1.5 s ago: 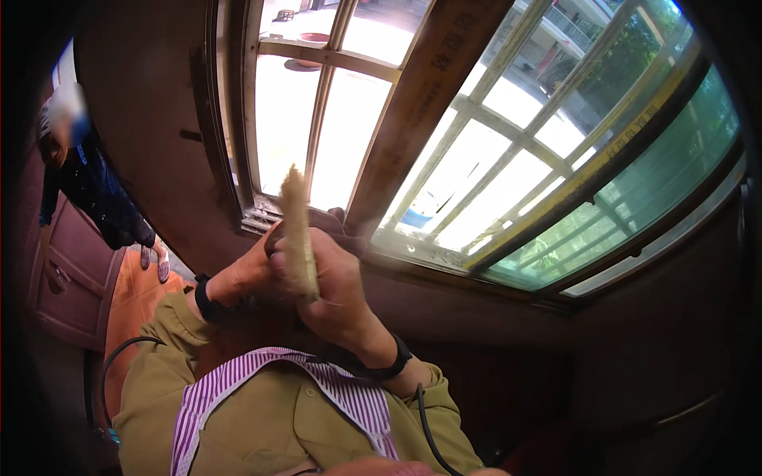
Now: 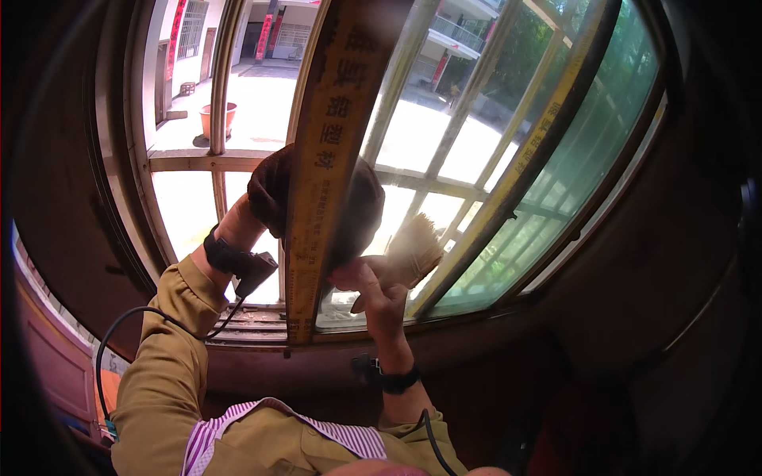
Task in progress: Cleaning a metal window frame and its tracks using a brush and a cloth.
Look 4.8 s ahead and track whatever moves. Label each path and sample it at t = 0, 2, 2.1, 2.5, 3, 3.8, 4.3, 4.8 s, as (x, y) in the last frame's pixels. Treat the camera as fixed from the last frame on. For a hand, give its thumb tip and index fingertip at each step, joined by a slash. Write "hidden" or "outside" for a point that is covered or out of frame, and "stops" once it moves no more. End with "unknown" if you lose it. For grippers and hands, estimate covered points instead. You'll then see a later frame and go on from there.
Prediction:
wooden-handled paintbrush: (399, 262) (457, 290) (456, 291) (471, 299) (460, 315) (447, 294) (462, 287) (445, 285)
dark brown cloth: (319, 205) (349, 279) (345, 283) (355, 270) (401, 261) (328, 303) (321, 270) (312, 267)
left hand: (310, 118)/(333, 108) (350, 167)/(357, 175) (351, 170)/(358, 178) (344, 166)/(352, 177) (306, 171)/(318, 184) (252, 183)/(265, 200) (294, 174)/(298, 194) (286, 169)/(292, 191)
right hand: (362, 266)/(355, 262) (421, 286)/(411, 278) (421, 287)/(411, 279) (436, 294)/(430, 283) (424, 309)/(426, 286) (422, 295)/(431, 278) (436, 295)/(448, 283) (424, 295)/(455, 278)

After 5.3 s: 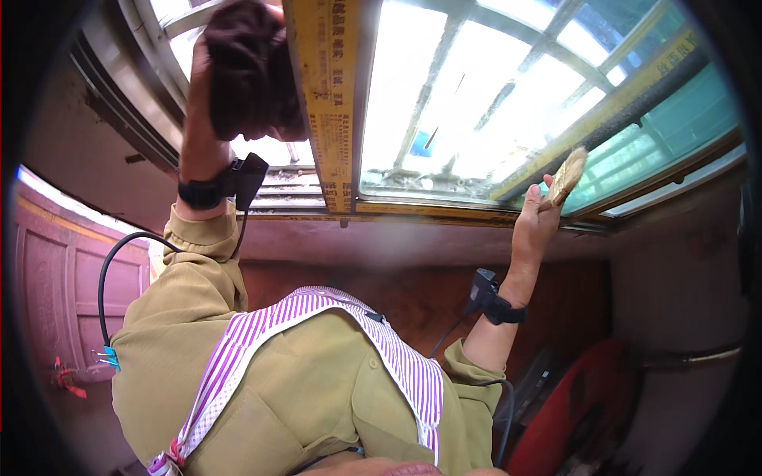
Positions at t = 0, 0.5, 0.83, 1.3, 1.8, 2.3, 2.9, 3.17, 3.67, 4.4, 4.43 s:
wooden-handled paintbrush: (563, 181) (316, 202) (288, 202) (404, 181) (468, 180) (494, 185) (329, 256) (295, 247) (258, 245) (248, 239) (249, 239)
dark brown cloth: (252, 74) (133, 205) (120, 262) (147, 300) (201, 288) (293, 287) (352, 311) (322, 292) (270, 284) stops
sliding glass window sash with yellow tape: (470, 95) (470, 95) (472, 61) (607, 104) (629, 130) (640, 147) (614, 149) stops
small dark bar-shaped piece: hidden hidden hidden hidden hidden (347, 176) (347, 176) (347, 176) (349, 177) (403, 183) (405, 184)
left hand: (236, 22)/(279, 32) (59, 196)/(78, 145) (82, 253)/(106, 201) (108, 292)/(119, 256) (166, 268)/(190, 239) (285, 268)/(288, 247) (352, 257)/(361, 250) (313, 242)/(327, 239) (274, 244)/(279, 238) (265, 238)/(272, 233) (267, 237)/(273, 233)
right hand: (538, 184)/(562, 174) (341, 208)/(330, 182) (326, 188)/(318, 185) (436, 182)/(432, 179) (490, 186)/(488, 183) (513, 192)/(509, 183) (362, 268)/(358, 251) (370, 250)/(365, 234) (364, 174)/(364, 172) (415, 176)/(414, 182) (417, 178)/(417, 184)

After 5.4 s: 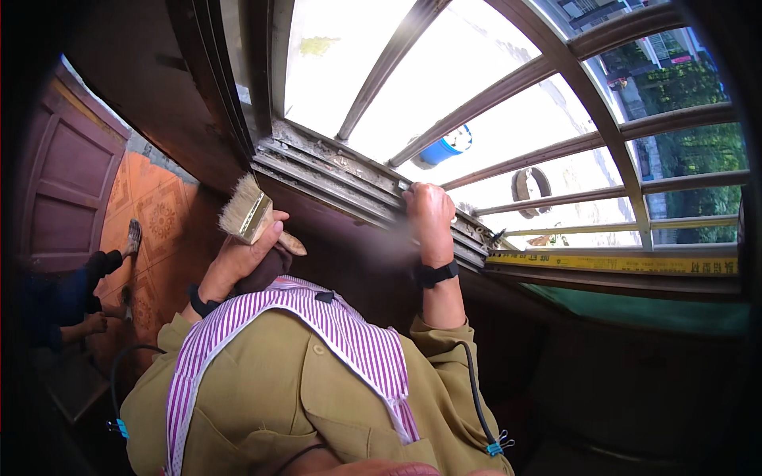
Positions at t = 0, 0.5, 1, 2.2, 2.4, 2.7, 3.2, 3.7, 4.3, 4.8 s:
wooden-handled paintbrush: (256, 219) (253, 217) (264, 218) (429, 254) (507, 261) (476, 243) (445, 227) (406, 203) (513, 243) (420, 198)
dark brown cloth: (267, 269) (265, 267) (274, 269) (368, 299) (362, 304) (344, 311) (343, 332) (305, 325) (290, 325) (303, 332)
small silvery rectangular piece: (406, 187) (465, 208) (507, 223) hidden hidden hidden hidden hidden hidden hidden
left hand: (279, 225)/(284, 220) (276, 225)/(280, 217) (287, 227)/(291, 220) (428, 248)/(433, 270) (413, 270)/(414, 274) (383, 275)/(380, 278) (367, 294)/(368, 291) (323, 288)/(331, 282) (295, 280)/(306, 276) (308, 292)/(316, 285)
right hand: (411, 195)/(414, 193) (449, 214)/(452, 219) (511, 222)/(509, 219) (421, 274)/(437, 263) (515, 260)/(511, 261) (476, 232)/(476, 236) (452, 213)/(455, 222) (407, 190)/(411, 197) (525, 232)/(520, 233) (442, 192)/(439, 199)

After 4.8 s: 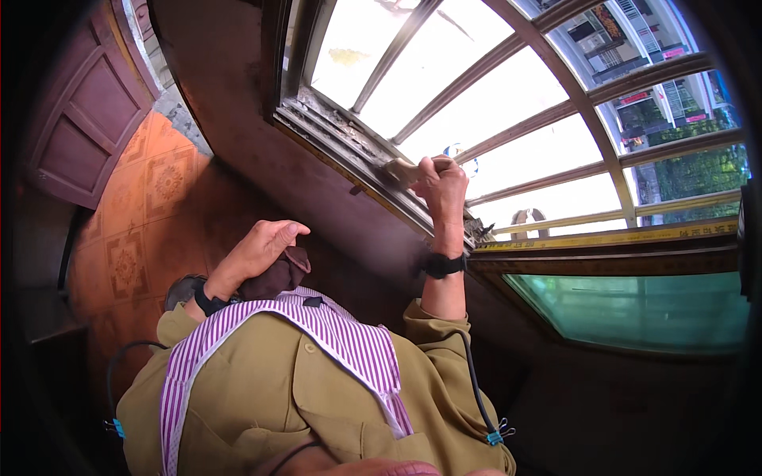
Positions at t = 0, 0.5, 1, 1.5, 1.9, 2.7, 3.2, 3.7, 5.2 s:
wooden-handled paintbrush: (414, 173) (380, 146) (399, 132) (432, 179) (376, 132) (475, 238) (433, 200) (378, 151) (320, 119)
dark brown cloth: (279, 273) (258, 274) (247, 279) (243, 286) (247, 281) (230, 280) (248, 277) (234, 285) (215, 288)
left hand: (294, 226)/(303, 233) (266, 226)/(277, 229) (250, 229)/(265, 232) (242, 237)/(257, 238) (245, 230)/(261, 233) (221, 225)/(239, 230) (245, 225)/(261, 230) (221, 235)/(237, 235) (193, 239)/(213, 237)
right hand: (435, 169)/(432, 177) (392, 129)/(394, 141) (409, 115)/(408, 128) (435, 160)/(434, 171) (387, 117)/(382, 128) (481, 227)/(479, 232) (442, 185)/(436, 193) (381, 135)/(381, 145) (318, 110)/(323, 115)

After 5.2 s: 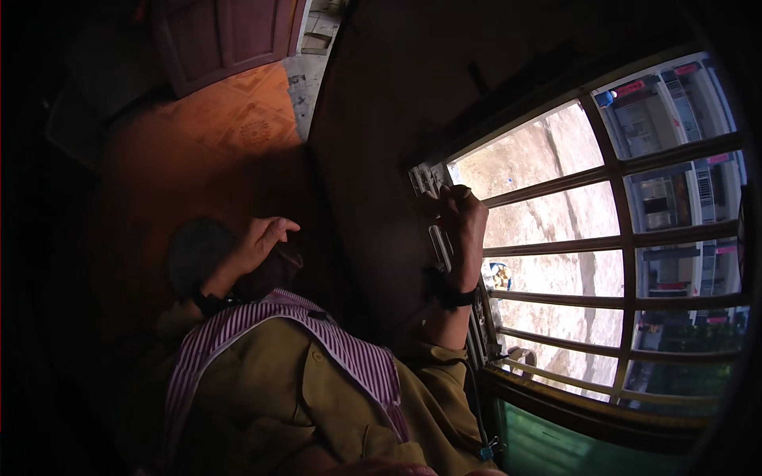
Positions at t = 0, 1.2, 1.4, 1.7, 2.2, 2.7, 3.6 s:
wooden-handled paintbrush: (443, 200) (445, 201) (465, 180) (485, 240) (468, 248) (464, 216) (470, 232)
dark brown cloth: (272, 271) (279, 270) (285, 265) (272, 264) (295, 273) (302, 283) (294, 278)
left hand: (284, 220)/(296, 229) (294, 221)/(306, 228) (303, 217)/(313, 226) (285, 212)/(298, 223) (315, 225)/(324, 234) (326, 232)/(334, 241) (312, 229)/(320, 238)
right hand: (446, 192)/(446, 198) (451, 192)/(451, 200) (468, 173)/(469, 175) (493, 232)/(489, 237) (477, 238)/(477, 245) (475, 210)/(478, 215) (473, 224)/(476, 234)

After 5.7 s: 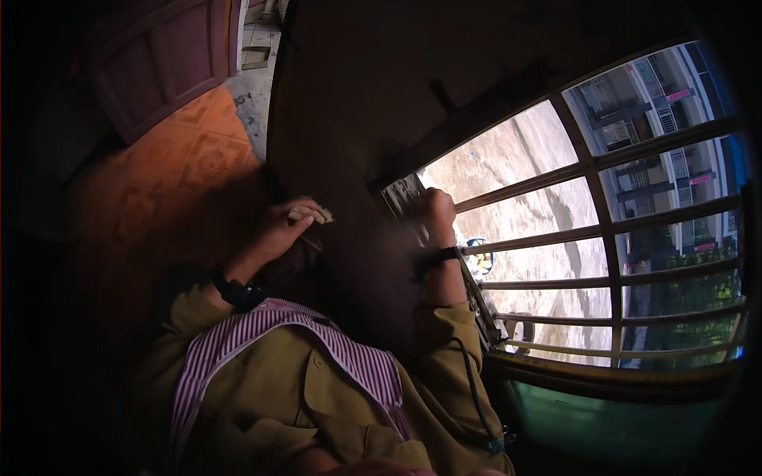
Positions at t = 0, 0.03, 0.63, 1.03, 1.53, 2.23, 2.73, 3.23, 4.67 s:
wooden-handled paintbrush: (310, 214) (310, 213) (291, 199) (293, 202) (275, 204) (330, 224) (466, 298) (507, 262) (532, 334)
dark brown cloth: (289, 262) (290, 260) (275, 241) (276, 244) (261, 248) (303, 261) (366, 314) (354, 299) (353, 289)
left hand: (313, 220)/(317, 209) (313, 218)/(316, 209) (290, 205)/(295, 196) (294, 207)/(298, 197) (277, 208)/(279, 198) (331, 230)/(336, 221) (400, 297)/(415, 274) (389, 281)/(401, 266) (393, 274)/(399, 268)
right hand: (416, 196)/(422, 202) (419, 196)/(425, 202) (486, 299)/(488, 301) (441, 219)/(440, 211) (416, 193)/(416, 191) (475, 299)/(488, 296) (470, 296)/(471, 295) (526, 256)/(518, 263) (547, 340)/(541, 341)

